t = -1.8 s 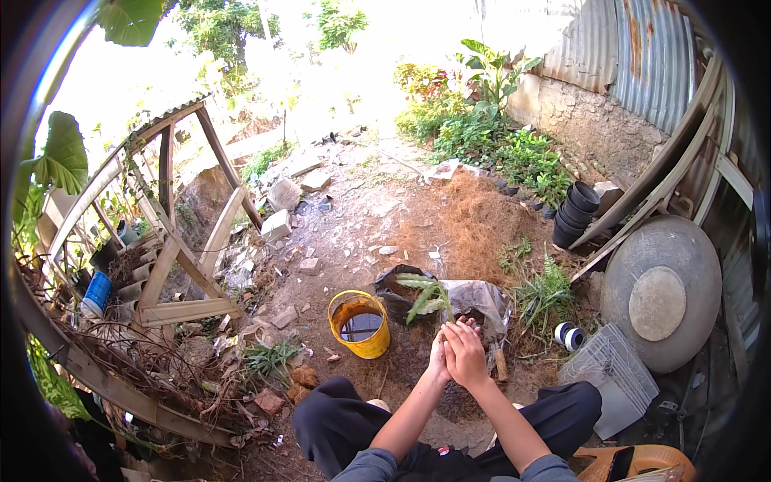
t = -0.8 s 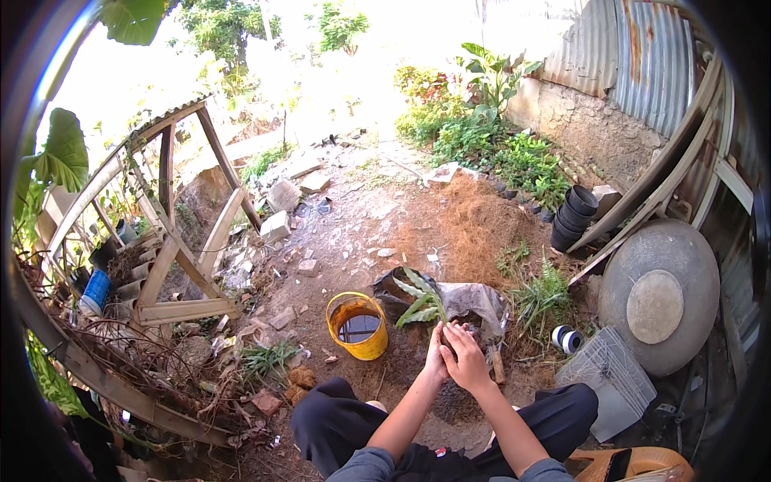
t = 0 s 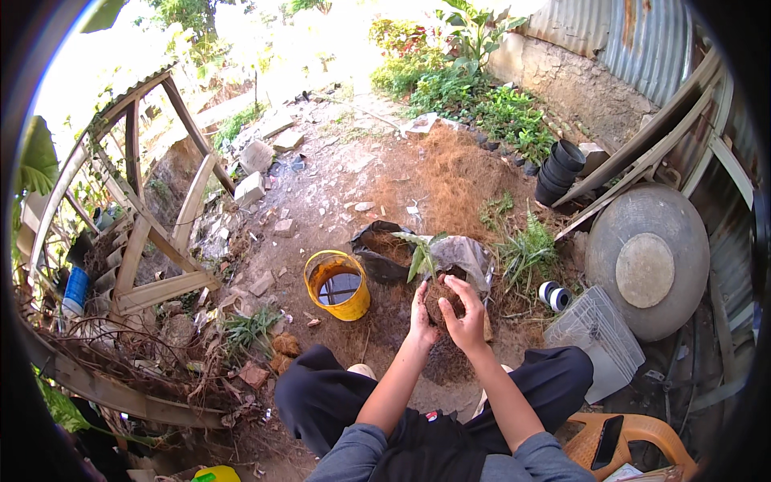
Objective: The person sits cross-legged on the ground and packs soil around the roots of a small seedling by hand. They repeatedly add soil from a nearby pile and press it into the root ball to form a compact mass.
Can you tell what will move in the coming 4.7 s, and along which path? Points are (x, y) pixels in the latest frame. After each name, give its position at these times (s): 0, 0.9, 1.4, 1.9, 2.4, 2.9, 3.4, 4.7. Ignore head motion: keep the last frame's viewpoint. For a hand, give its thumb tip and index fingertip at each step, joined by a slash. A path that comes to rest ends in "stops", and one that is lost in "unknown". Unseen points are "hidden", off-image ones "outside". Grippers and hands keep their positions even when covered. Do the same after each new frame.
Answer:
seedling with soil root ball: (438, 299) (437, 314) (404, 304) (406, 307) (401, 312) (402, 315) (403, 316) (438, 288)
left hand: (423, 282)/(444, 277) (430, 293)/(445, 293) (392, 283)/(404, 278) (394, 290)/(405, 284) (390, 296)/(399, 290) (391, 300)/(400, 294) (390, 302)/(400, 297) (424, 263)/(443, 264)
right hand: (442, 302)/(447, 282) (462, 259)/(441, 263) (506, 279)/(495, 287) (458, 317)/(455, 301) (443, 305)/(438, 295) (445, 324)/(442, 319) (445, 323)/(438, 316) (452, 287)/(451, 275)

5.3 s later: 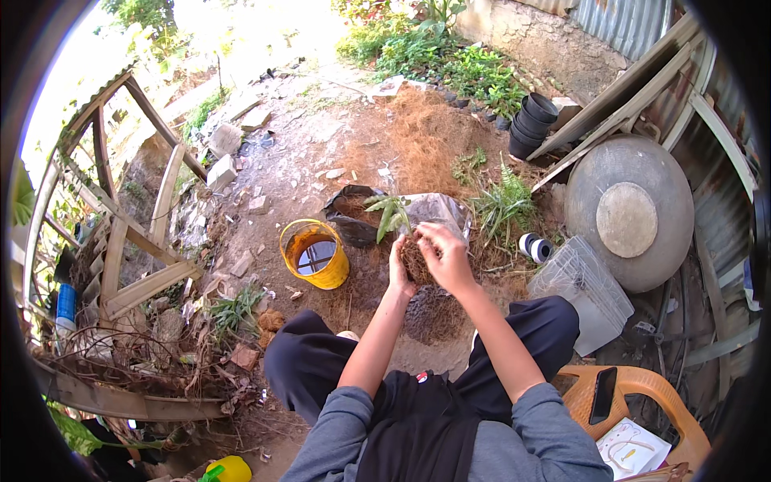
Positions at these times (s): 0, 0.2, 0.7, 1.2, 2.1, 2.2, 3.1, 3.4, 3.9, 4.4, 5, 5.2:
seedling with soil root ball: (414, 257) (414, 252) (408, 256) (411, 255) (413, 254) (418, 252) (421, 249) (419, 249) (433, 251) (418, 248) (419, 254) (414, 257)
right hand: (422, 243)/(421, 232) (411, 265)/(407, 246) (438, 243)/(439, 238) (427, 246)/(428, 238) (416, 250)/(415, 231) (434, 239)/(433, 222) (427, 248)/(423, 230) (423, 246)/(419, 229) (454, 235)/(440, 228) (419, 247)/(416, 231) (420, 258)/(415, 245) (419, 259)/(416, 243)

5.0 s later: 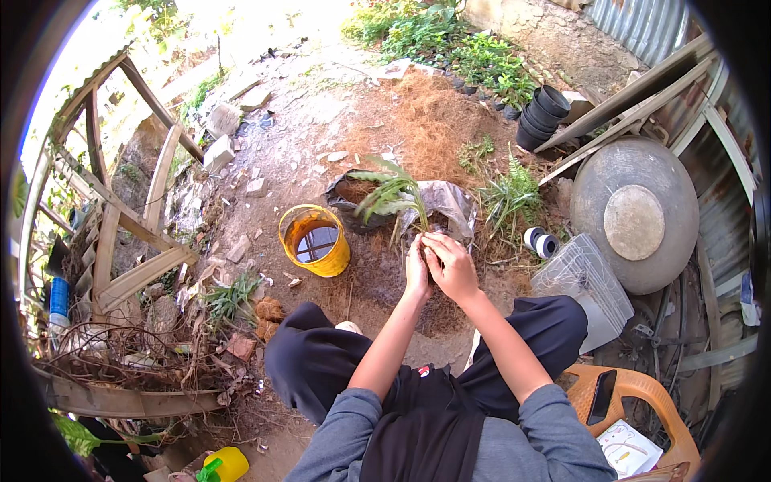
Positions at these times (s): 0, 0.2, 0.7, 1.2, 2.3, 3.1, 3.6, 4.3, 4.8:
left hand: (417, 236)/(431, 228) (412, 238)/(427, 230) (412, 236)/(422, 225) (405, 233)/(416, 223) (404, 231)/(423, 221) (412, 230)/(432, 221) stops
right hand: (430, 252)/(425, 237) (429, 253)/(427, 235) (442, 249)/(444, 226) (420, 274)/(422, 243) (434, 240)/(431, 225) (433, 242)/(428, 222) (419, 243)/(425, 228) (459, 239)/(447, 230) (427, 254)/(422, 234)

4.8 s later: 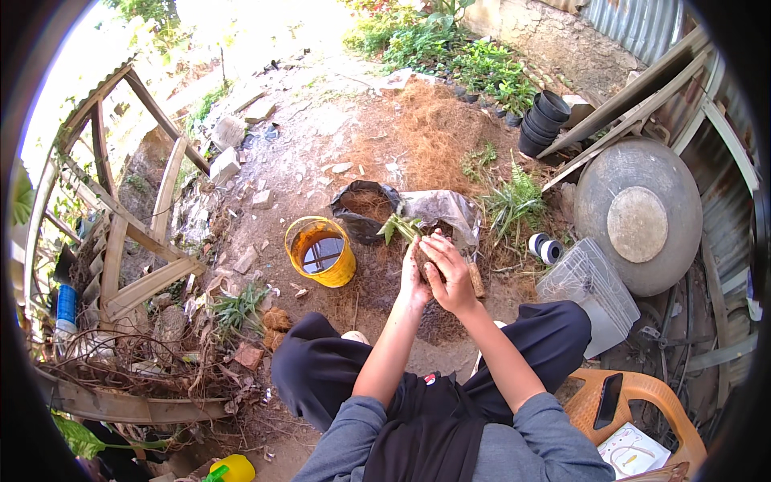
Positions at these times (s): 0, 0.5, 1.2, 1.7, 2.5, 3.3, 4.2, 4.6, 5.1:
left hand: (415, 237)/(436, 232) (418, 239)/(435, 231) (415, 242)/(428, 229) (416, 238)/(431, 230) (415, 243)/(431, 234) (409, 241)/(424, 230) (412, 240)/(429, 233) (406, 237)/(421, 228) (402, 243)/(420, 231)
right hand: (430, 263)/(425, 244) (445, 246)/(445, 232) (423, 260)/(417, 241) (455, 243)/(443, 235) (420, 267)/(416, 250) (435, 257)/(436, 238) (428, 259)/(435, 231) (438, 249)/(439, 235) (420, 259)/(419, 237)

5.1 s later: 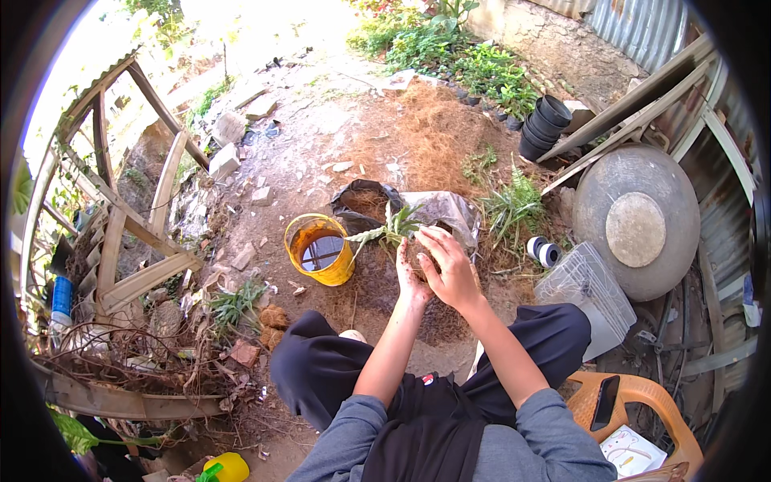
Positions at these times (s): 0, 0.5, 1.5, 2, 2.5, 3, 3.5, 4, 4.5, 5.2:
seedling with soil root ball: (420, 255) (430, 251) (430, 252) (426, 249) (426, 251) (411, 262) (388, 269) (390, 273) stops
left hand: (404, 242)/(422, 231) (400, 237)/(423, 228) (418, 238)/(427, 229) (401, 231)/(428, 223) (412, 234)/(431, 227) (397, 245)/(411, 240) (373, 254)/(386, 245) (374, 261)/(387, 252) stops
right hand: (422, 258)/(422, 236) (424, 260)/(431, 234) (434, 241)/(430, 234) (425, 249)/(427, 229) (424, 253)/(428, 230) (414, 264)/(414, 248) (441, 285)/(443, 281) (416, 258)/(417, 245) (416, 261)/(417, 256) (429, 264)/(430, 255)

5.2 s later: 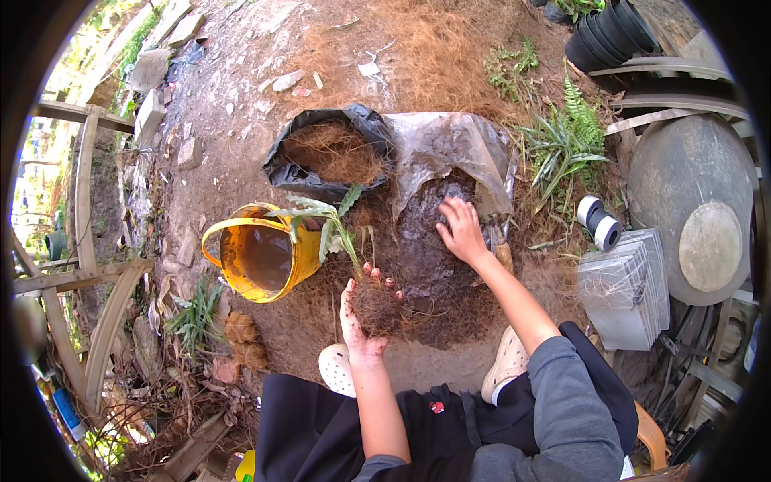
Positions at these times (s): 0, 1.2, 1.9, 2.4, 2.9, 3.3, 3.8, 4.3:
seedling with soil root ball: (375, 304) (373, 309) (376, 305) (378, 306) (384, 300) (406, 307) (423, 360) (442, 377)
left hand: (349, 284)/(366, 266) (348, 286)/(363, 270) (351, 287)/(366, 269) (354, 287)/(369, 269) (358, 283)/(370, 267) (370, 288)/(386, 274) (387, 314)/(421, 295) (401, 334)/(450, 307)
right hand: (437, 229)/(438, 215) (447, 279)/(439, 269) (424, 243)/(422, 237) (435, 247)/(433, 229) (459, 266)/(453, 255) (490, 251)/(493, 229) (438, 389)/(432, 369) (467, 408)/(468, 393)

